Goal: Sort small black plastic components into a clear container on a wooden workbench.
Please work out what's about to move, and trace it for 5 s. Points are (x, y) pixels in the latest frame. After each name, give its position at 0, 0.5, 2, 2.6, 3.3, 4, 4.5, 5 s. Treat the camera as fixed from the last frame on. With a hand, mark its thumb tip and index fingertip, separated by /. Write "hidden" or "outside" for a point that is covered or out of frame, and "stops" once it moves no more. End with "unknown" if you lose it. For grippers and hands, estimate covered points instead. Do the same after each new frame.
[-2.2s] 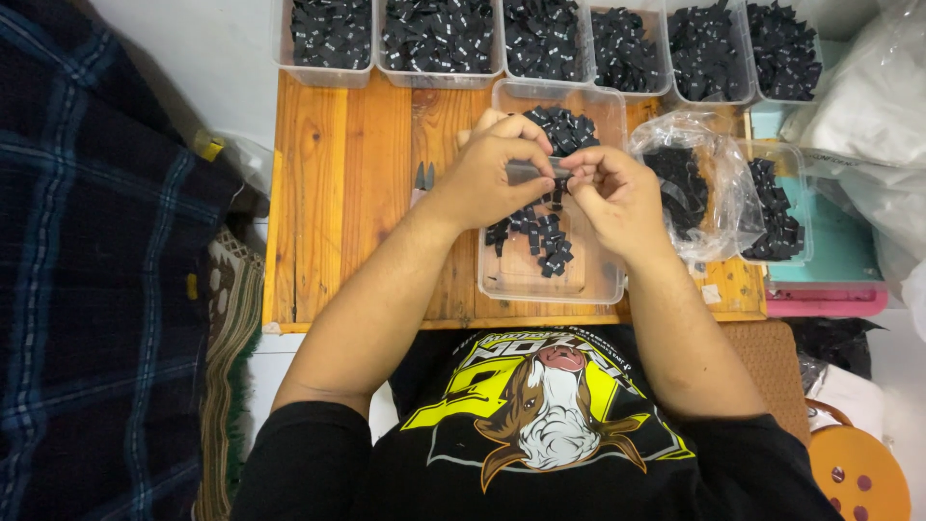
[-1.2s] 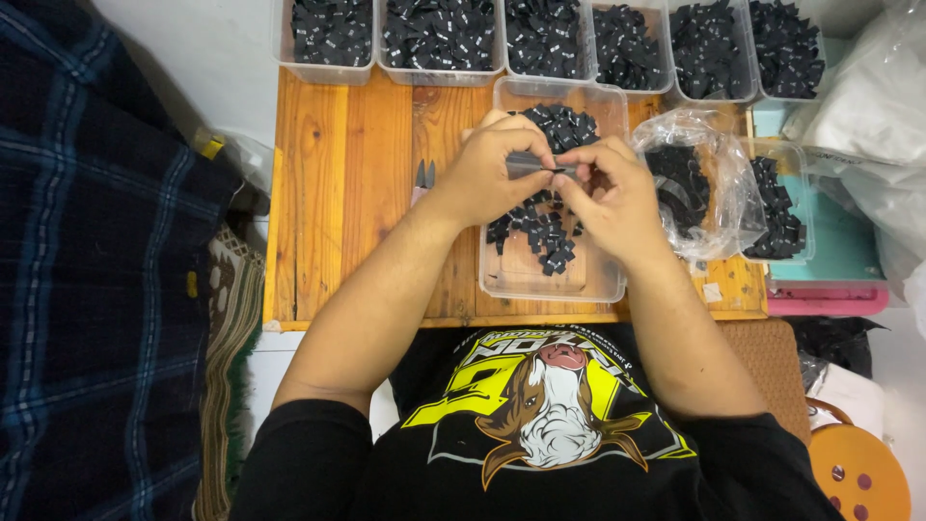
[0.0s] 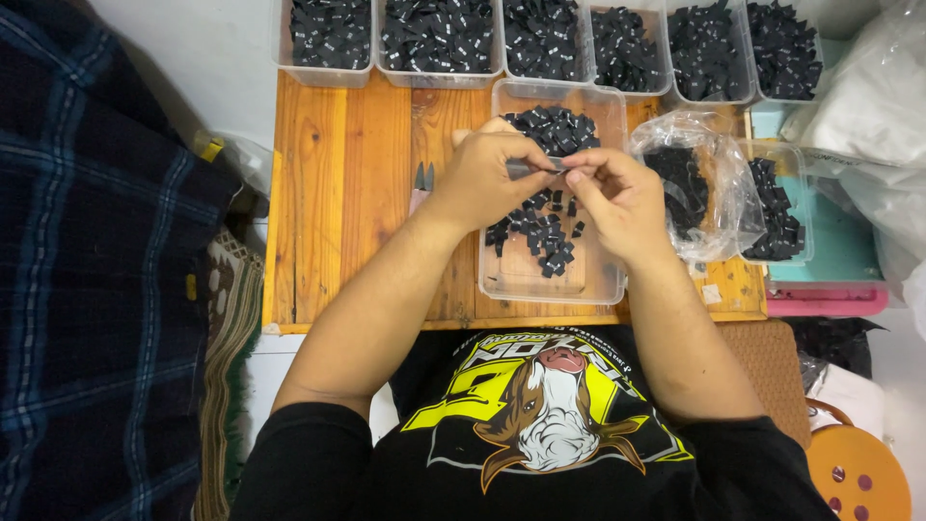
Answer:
small black plastic piece: (560, 169) (576, 150) hidden hidden hidden hidden hidden hidden
left hand: (552, 177)/(554, 170) (532, 177)/(546, 155) (511, 165)/(546, 164) (548, 178)/(541, 185) (554, 170)/(548, 173) (549, 168)/(546, 165) (548, 162)/(543, 166) (550, 162)/(553, 158)
right hand: (572, 173)/(568, 160) (585, 153)/(580, 140) (558, 206)/(560, 203) (549, 183)/(555, 195) (592, 151)/(588, 167) (707, 136)/(692, 153) (672, 182)/(685, 169) (562, 179)/(560, 162)

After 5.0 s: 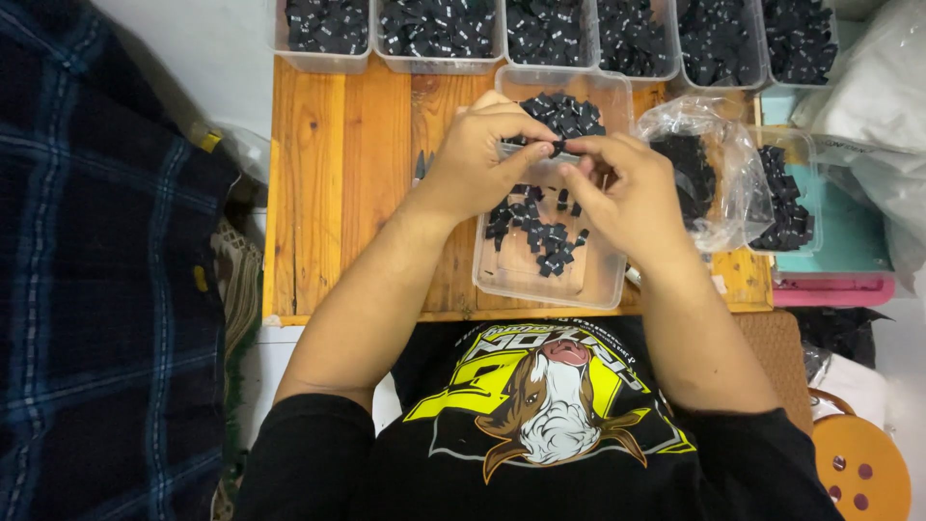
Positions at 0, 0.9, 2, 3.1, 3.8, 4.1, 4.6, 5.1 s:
left hand: (555, 148)/(558, 144) (545, 140)/(547, 140) (539, 130)/(544, 129) stops
right hand: (567, 166)/(564, 148) (561, 144)/(563, 143) (562, 135)/(563, 130) (570, 136)/(572, 129) (564, 142)/(564, 136) stops

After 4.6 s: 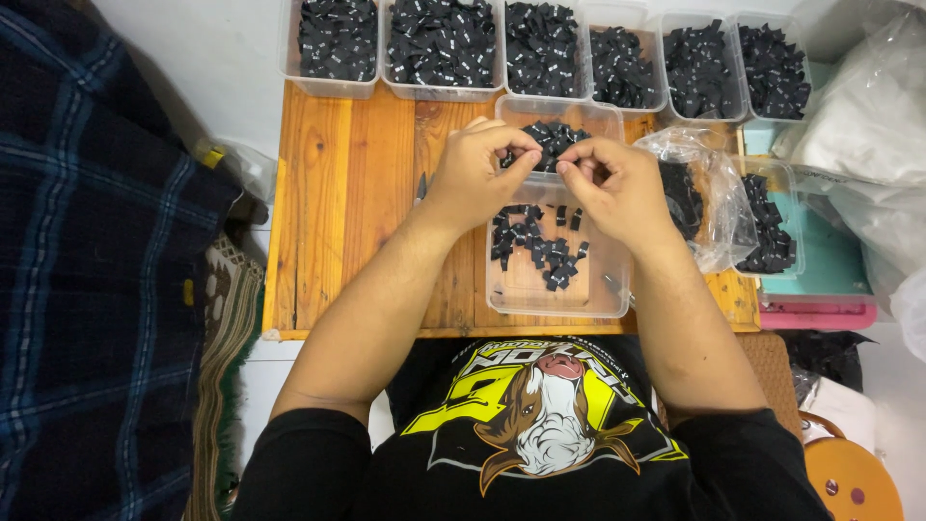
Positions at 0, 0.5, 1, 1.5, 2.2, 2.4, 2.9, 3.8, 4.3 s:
right hand: (562, 165)/(562, 161) (564, 165)/(564, 161) (563, 166)/(563, 162) (558, 170)/(559, 167) (556, 174)/(555, 169) (556, 174)/(553, 169) (574, 154)/(575, 153) (550, 187)/(548, 181) (553, 216)/(550, 207)

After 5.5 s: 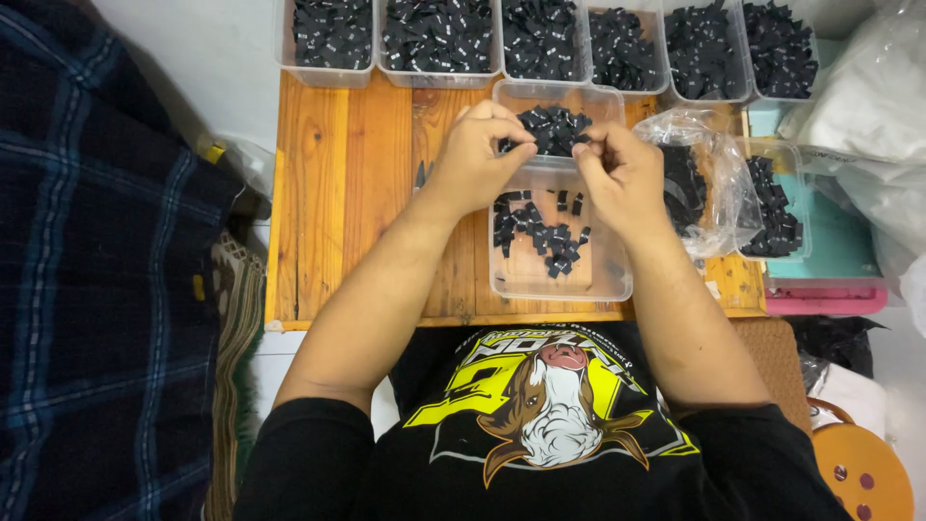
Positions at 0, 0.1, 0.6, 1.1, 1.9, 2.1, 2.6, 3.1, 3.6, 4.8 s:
small black plastic piece: (582, 140) (580, 141) (556, 153) (563, 150) hidden hidden hidden hidden hidden hidden
left hand: (534, 147)/(532, 145) (535, 147)/(534, 143) (549, 160)/(549, 151) (544, 159)/(539, 159) (528, 143)/(539, 146) (528, 148)/(540, 151) (536, 146)/(542, 153) stops
right hand: (581, 144)/(578, 147) (578, 144)/(578, 144) (559, 161)/(560, 155) (567, 154)/(565, 153) (536, 223)/(523, 211) (539, 219)/(523, 211) (556, 271)/(561, 282) (571, 259)/(594, 262) (576, 220)/(582, 212) (545, 194)/(539, 185)

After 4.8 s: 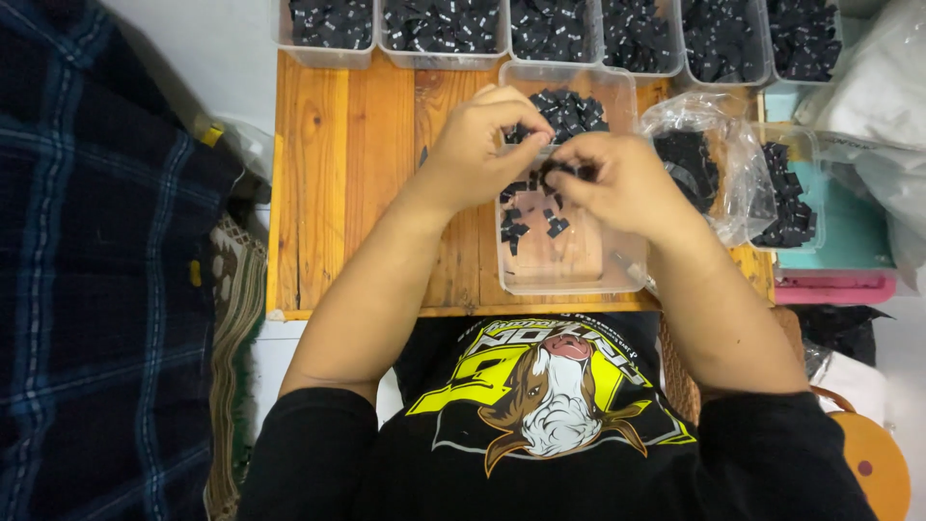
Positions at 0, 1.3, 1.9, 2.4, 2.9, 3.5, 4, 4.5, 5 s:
handful of black plastic pieces: (561, 172) (582, 144) (583, 140) (585, 138) (582, 139) (581, 140) (583, 139) (575, 141) (575, 143)
left hand: (546, 135)/(549, 139) (563, 142)/(553, 139) (569, 163)/(561, 158) (552, 133)/(559, 127) (565, 151)/(564, 146) (560, 142)/(555, 137) (539, 125)/(539, 120) (559, 135)/(561, 127) (542, 115)/(545, 121)
right hand: (551, 179)/(545, 170) (582, 147)/(582, 130) (582, 146)/(586, 128) (582, 148)/(586, 129) (576, 150)/(580, 132) (574, 151)/(579, 133) (579, 148)/(582, 130) (567, 152)/(571, 134) (565, 151)/(571, 139)

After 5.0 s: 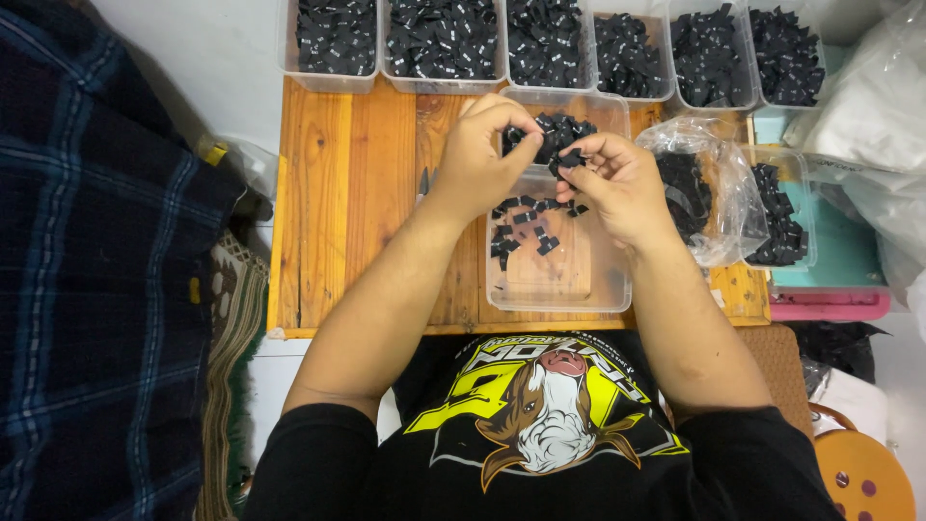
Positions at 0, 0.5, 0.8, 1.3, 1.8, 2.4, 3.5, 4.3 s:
left hand: (536, 134)/(539, 140) (565, 173)/(559, 162) (558, 155)/(557, 152) (542, 130)/(542, 122) (551, 171)/(557, 165) (552, 176)/(547, 175) (562, 162)/(561, 156) (540, 128)/(544, 123)
right hand: (559, 169)/(565, 157) (561, 169)/(557, 157) (560, 168)/(560, 155) (558, 169)/(560, 157) (572, 165)/(571, 153) (581, 158)/(581, 147) (555, 172)/(555, 161) (554, 172)/(548, 162)

